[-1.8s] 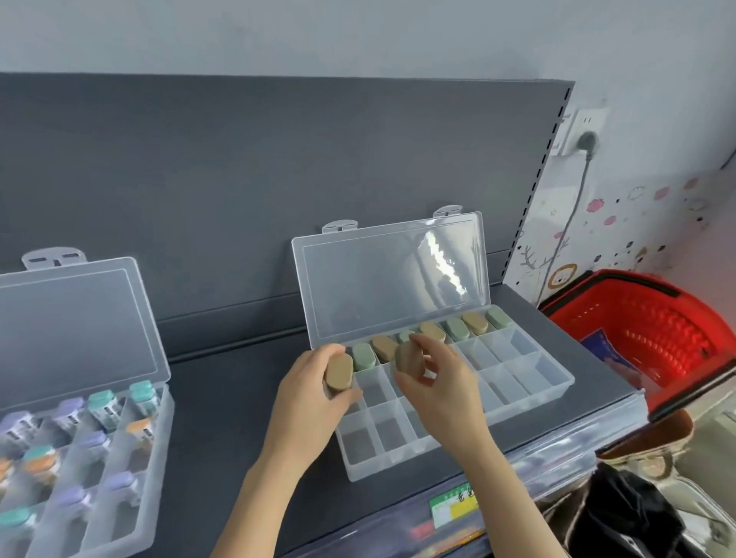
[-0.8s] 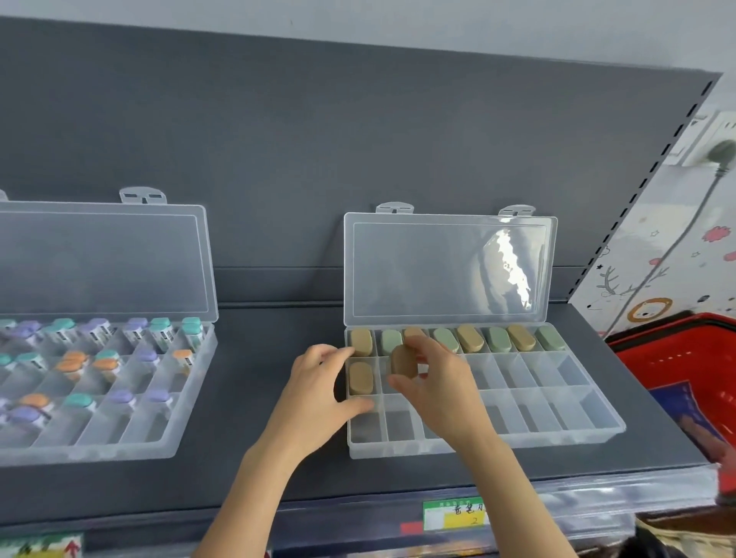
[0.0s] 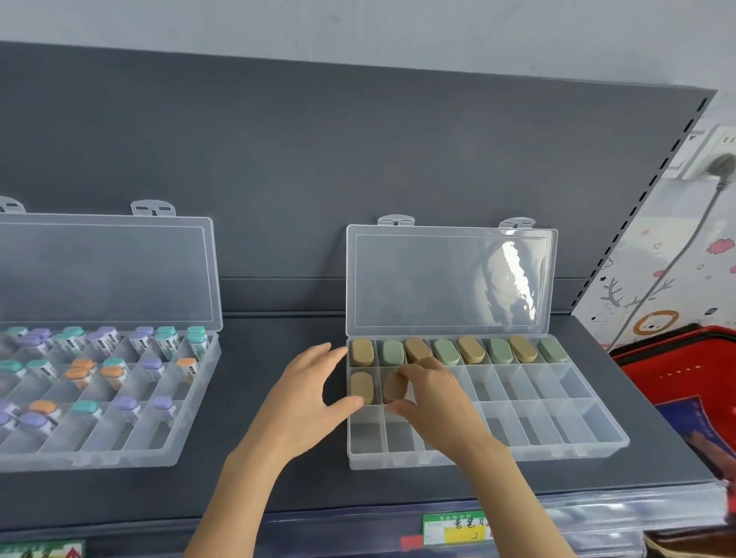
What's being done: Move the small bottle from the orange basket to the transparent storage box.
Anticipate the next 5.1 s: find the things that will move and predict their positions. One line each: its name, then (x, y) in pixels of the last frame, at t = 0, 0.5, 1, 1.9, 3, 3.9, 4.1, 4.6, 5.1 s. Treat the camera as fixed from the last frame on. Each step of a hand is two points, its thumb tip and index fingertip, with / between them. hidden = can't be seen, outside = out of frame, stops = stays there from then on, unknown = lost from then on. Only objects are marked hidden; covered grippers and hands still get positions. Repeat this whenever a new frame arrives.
left hand: (362, 389)/(346, 334) (365, 380)/(348, 321) (317, 408)/(291, 356) outside outside outside outside outside outside
right hand: (390, 397)/(392, 387) (396, 366)/(398, 330) (342, 394)/(346, 352) outside outside outside outside outside outside

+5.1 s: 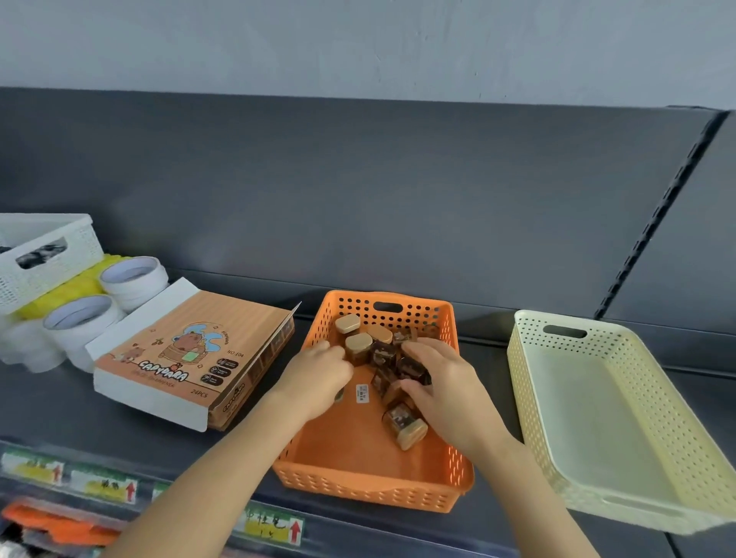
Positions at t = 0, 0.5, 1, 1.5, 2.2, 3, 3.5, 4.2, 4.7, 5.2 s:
small bottle with green cap: (339, 391) (335, 329) (310, 329) (313, 339) (298, 350) (319, 348) (371, 351) (644, 465) outside hidden
small bottle with tan cap: hidden hidden hidden hidden (338, 372) (373, 340) (435, 361) outside outside hidden
left hand: (333, 373)/(347, 364) (332, 332)/(332, 301) (310, 335)/(291, 319) (316, 348)/(297, 308) (308, 362)/(296, 327) (343, 362)/(327, 319) (390, 371)/(372, 318) (678, 504)/(686, 427) outside unknown
right hand: (403, 374)/(402, 334) (372, 352)/(369, 321) (350, 351)/(357, 339) (335, 405)/(334, 369) (336, 389)/(333, 367) (362, 341)/(364, 323) (424, 365)/(432, 340) outside outside unknown

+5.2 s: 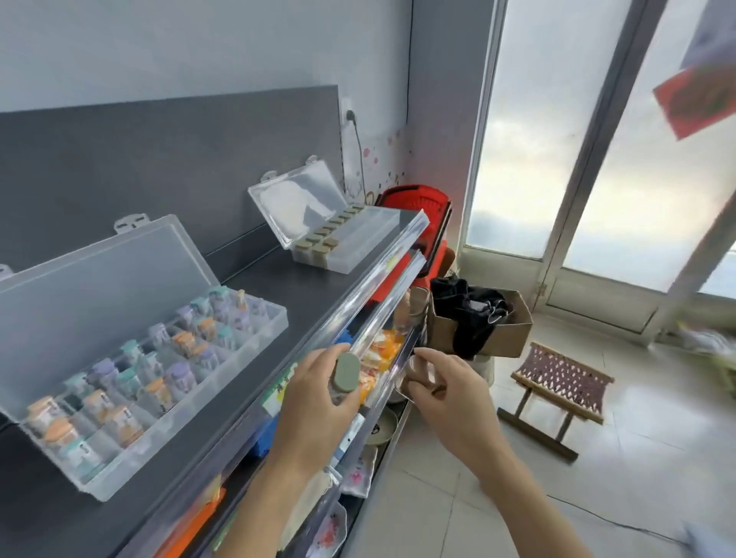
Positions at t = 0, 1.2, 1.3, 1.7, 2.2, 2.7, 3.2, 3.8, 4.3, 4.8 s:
small bottle with green cap: (345, 374) (346, 219) (347, 218) (340, 223) (339, 236) stops
small bottle with tan cap: (419, 373) (377, 210) (373, 209) (367, 205) (358, 209) (349, 221) stops
left hand: (362, 384)/(351, 341) (357, 220)/(345, 204) (359, 220)/(347, 204) (354, 223)/(336, 212) (354, 230)/(332, 225) (349, 229)/(329, 220) (347, 225)/(326, 218) (343, 224)/(321, 212) (336, 239)/(305, 231) (322, 290)/(282, 291)
right hand: (411, 381)/(409, 346) (380, 212)/(372, 199) (378, 212)/(368, 198) (368, 208)/(361, 195) (357, 212)/(350, 199) (350, 229)/(346, 223) (349, 235)/(349, 231) (347, 219)/(337, 216) (334, 237)/(314, 228) (322, 280)/(292, 270)

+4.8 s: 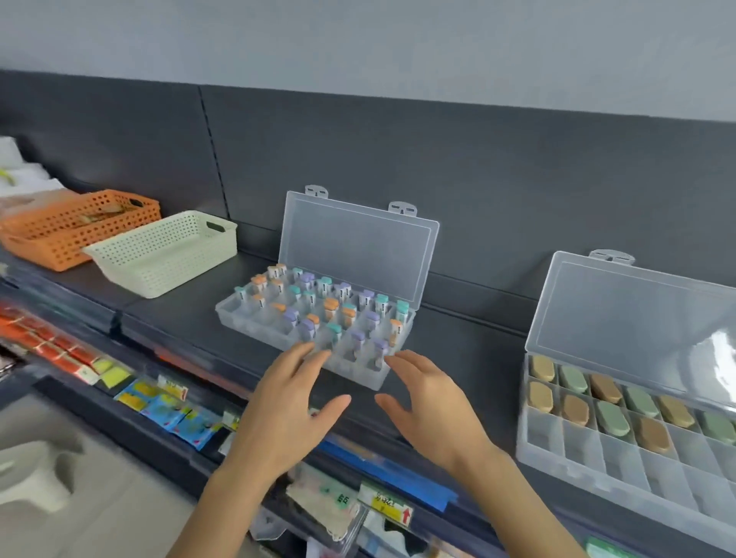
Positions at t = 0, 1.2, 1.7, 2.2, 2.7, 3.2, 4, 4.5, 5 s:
small bottle with brown cap: hidden hidden hidden (78, 232) (78, 232) (78, 232) (78, 232) (77, 232) (64, 212)
small bottle with orange-brown cap: hidden hidden hidden hidden hidden hidden (57, 200) (38, 191) (36, 190)
small printed bottle with tan cap: hidden hidden hidden hidden hidden hidden (45, 201) (23, 194) (21, 194)
left hand: (348, 392)/(330, 343) (6, 306)/outside outside outside (32, 212)/(43, 196) (70, 236)/(95, 223) (50, 205)/(58, 194) (31, 197)/(33, 187) (29, 197)/(33, 187)
right hand: (375, 390)/(382, 345) (29, 287)/(38, 261) (4, 256)/(13, 243) (6, 223)/(22, 214) (52, 202)/(65, 190) (78, 200)/(91, 190) (60, 203)/(73, 193) (73, 225)/(69, 216) (48, 214)/(56, 209)

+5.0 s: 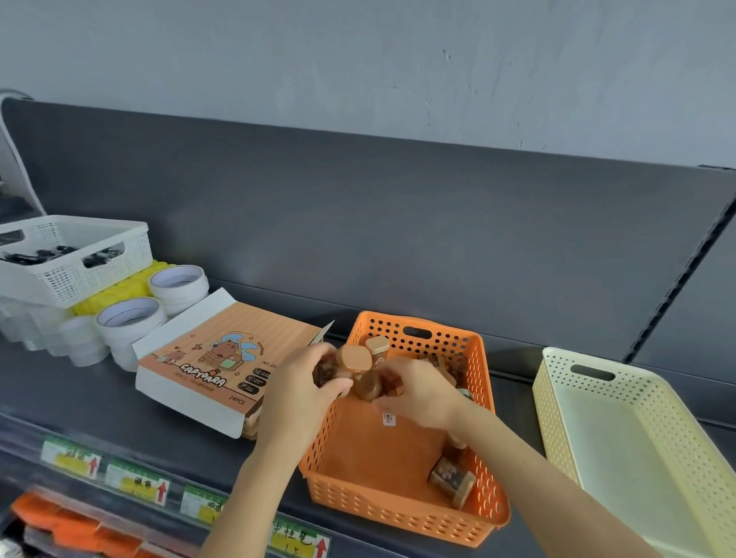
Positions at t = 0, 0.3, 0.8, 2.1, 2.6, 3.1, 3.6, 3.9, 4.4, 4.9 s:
small bottle with brown cap: (369, 384) (426, 365) (541, 424) hidden hidden hidden outside outside outside outside
small bottle with orange-brown cap: (354, 360) (378, 363) (492, 397) hidden hidden outside outside outside outside outside
small printed bottle with tan cap: (325, 372) (347, 374) (453, 406) outside outside outside outside outside outside outside
left hand: (349, 379)/(339, 354) (374, 383)/(365, 351) (491, 419)/(484, 386) unknown
right hand: (373, 403)/(370, 385) (412, 374)/(421, 354) (515, 438)/(534, 413) unknown

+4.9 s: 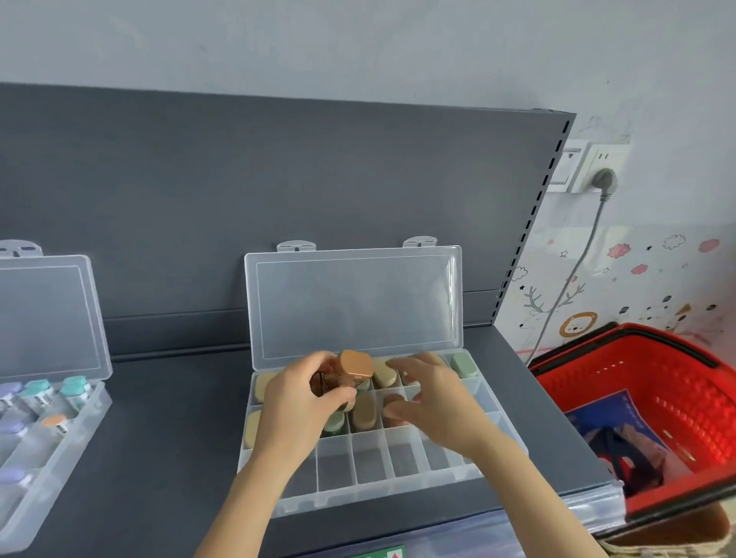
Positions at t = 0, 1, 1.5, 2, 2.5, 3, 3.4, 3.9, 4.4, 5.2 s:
small bottle with orange-brown cap: (355, 367) (425, 395) (423, 405) (423, 405) (423, 405) (423, 405) (423, 405) (423, 405) hidden hidden
small printed bottle with tan cap: (325, 382) (357, 373) (366, 374) (449, 374) (452, 393) (455, 397) (458, 399) (458, 399) hidden hidden
left hand: (356, 386)/(346, 362) (374, 374)/(360, 349) (364, 365)/(374, 344) (424, 394)/(417, 350) (411, 407)/(396, 356) (404, 403)/(384, 348) (360, 416)/(327, 358) (120, 545)/(59, 475) outside unknown
right hand: (381, 403)/(381, 357) (413, 397)/(432, 396) (406, 390)/(417, 362) (453, 378)/(462, 353) (442, 391)/(449, 384) (430, 392)/(434, 369) (372, 413)/(371, 375) (169, 531)/(174, 456) outside unknown

